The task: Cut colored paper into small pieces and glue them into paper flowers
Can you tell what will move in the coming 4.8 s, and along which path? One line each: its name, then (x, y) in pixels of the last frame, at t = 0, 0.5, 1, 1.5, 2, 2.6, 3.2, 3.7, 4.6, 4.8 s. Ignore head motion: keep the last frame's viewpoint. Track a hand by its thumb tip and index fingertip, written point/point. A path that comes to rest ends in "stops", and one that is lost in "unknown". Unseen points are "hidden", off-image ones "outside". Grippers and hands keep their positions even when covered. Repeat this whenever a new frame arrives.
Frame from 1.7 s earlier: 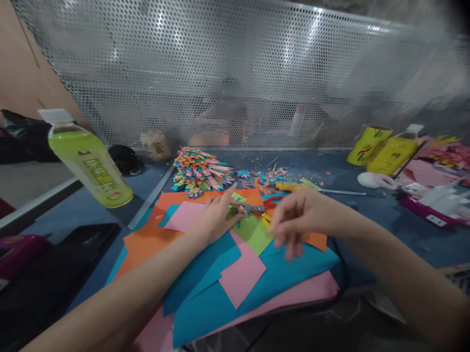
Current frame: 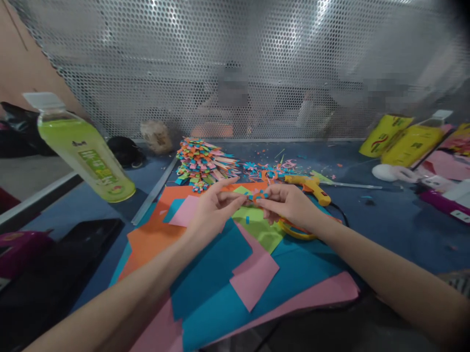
small orange and blue paper flower: (255, 197) (259, 201) (258, 201) (259, 203) (254, 206) (260, 218) stops
left hand: (245, 198)/(239, 180) (253, 202)/(243, 181) (252, 202)/(244, 183) (254, 206)/(245, 185) (251, 205)/(244, 190) (219, 204)/(208, 183) (215, 210)/(230, 199) (218, 211)/(232, 195) (250, 208)/(241, 192) (254, 209)/(246, 193)
right hand: (254, 203)/(264, 209) (256, 207)/(265, 213) (257, 207)/(267, 214) (254, 209)/(259, 216) (259, 209)/(264, 215) (262, 211)/(268, 215) (265, 205)/(270, 212) (265, 206)/(269, 212) (258, 214)/(257, 216) (259, 212)/(258, 217)

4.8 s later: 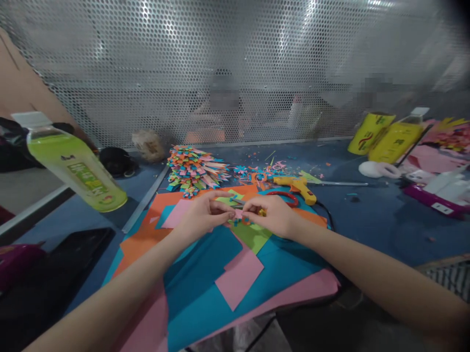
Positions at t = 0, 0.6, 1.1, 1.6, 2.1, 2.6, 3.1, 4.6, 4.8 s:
left hand: (238, 213)/(232, 198) (238, 219)/(239, 206) (239, 216)/(240, 206) (236, 216)/(234, 207) (237, 217)/(238, 205) (237, 219)/(239, 205) (236, 217)/(239, 206) (231, 216)/(228, 208) (231, 216)/(226, 209)
right hand: (244, 215)/(244, 220) (244, 213)/(248, 218) (245, 220)/(243, 214) (247, 218)/(240, 207) (245, 217)/(243, 204) (245, 218)/(241, 207) (245, 219)/(241, 209) (247, 214)/(238, 215) (249, 207)/(239, 207)

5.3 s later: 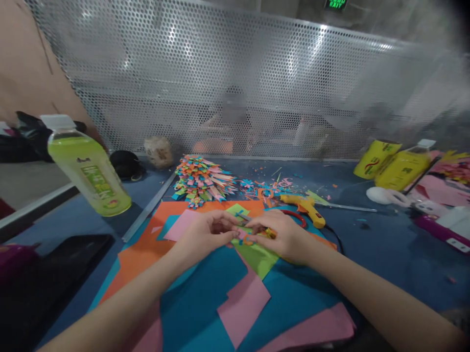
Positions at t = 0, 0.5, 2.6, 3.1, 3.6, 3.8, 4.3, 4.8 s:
scissors with red and yellow handles: (269, 230) (269, 230) (298, 171) (312, 192) (278, 203) (270, 210) (269, 208) (271, 212)
pink paper sheet: (181, 225) (181, 225) (199, 182) (206, 171) (209, 215) (211, 210) (214, 226) (204, 197)
tiny pink paper square: (242, 235) (226, 218) (206, 252) stops
left hand: (242, 234)/(239, 228) (226, 221)/(226, 219) (198, 190)/(191, 167) (196, 185)/(193, 175) (203, 206)/(195, 212) (194, 208)/(192, 203) (200, 213)/(193, 220) (184, 182)/(180, 179)
right hand: (249, 239)/(248, 233) (256, 230)/(255, 235) (292, 198)/(289, 178) (282, 202)/(288, 196) (270, 217)/(274, 215) (270, 217)/(274, 214) (269, 219)/(271, 213) (261, 220)/(271, 221)

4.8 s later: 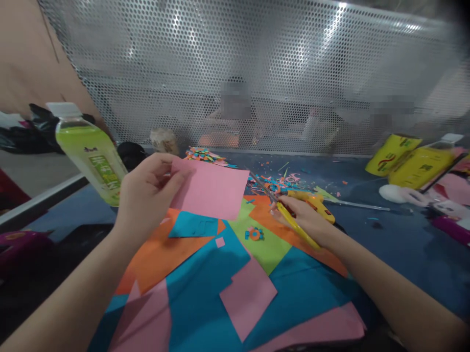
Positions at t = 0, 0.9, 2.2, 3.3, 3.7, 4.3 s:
scissors with red and yellow handles: (279, 206) (278, 215) stops
pink paper sheet: (210, 189) (208, 200) (208, 202) (208, 202) (211, 205) (212, 208)
left hand: (189, 172)/(186, 169) (194, 178)/(192, 174) (193, 179)/(192, 175) (194, 179)/(192, 176) (197, 181)/(194, 178) (200, 183)/(197, 181)
right hand: (268, 214)/(278, 215) (268, 224)/(281, 228) (268, 228)/(282, 228) (269, 232)/(285, 233) stops

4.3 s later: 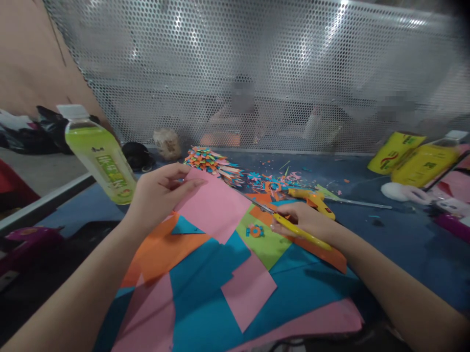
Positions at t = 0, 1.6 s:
left hand: (202, 181)/(198, 179) (210, 186)/(206, 186)

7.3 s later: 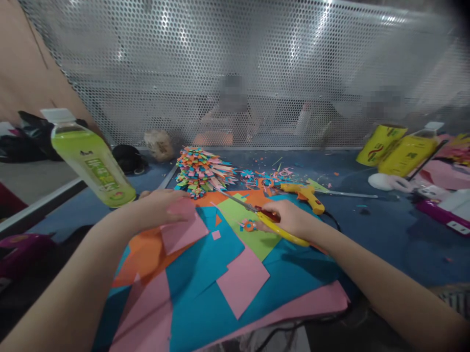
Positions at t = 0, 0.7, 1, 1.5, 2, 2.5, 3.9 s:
scissors with red and yellow handles: (261, 214) (268, 206) (267, 206) (265, 207) (264, 209) (262, 209) (306, 161)
pink paper sheet: (184, 226) (191, 245) stops
thin pink paper strip: (248, 226) (237, 213) (234, 224) (233, 221) (237, 221) (239, 223) (221, 150)
left hand: (188, 214)/(189, 199) (228, 222)/(230, 200) (225, 218)/(229, 212) (221, 220)/(224, 196) (227, 210)/(227, 197) (237, 219)/(219, 218) (250, 171)/(243, 176)
right hand: (254, 225)/(270, 225) (255, 214)/(273, 217) (254, 214)/(270, 217) (257, 213)/(269, 218) (253, 216)/(267, 220) (255, 216)/(268, 219) (292, 164)/(297, 178)

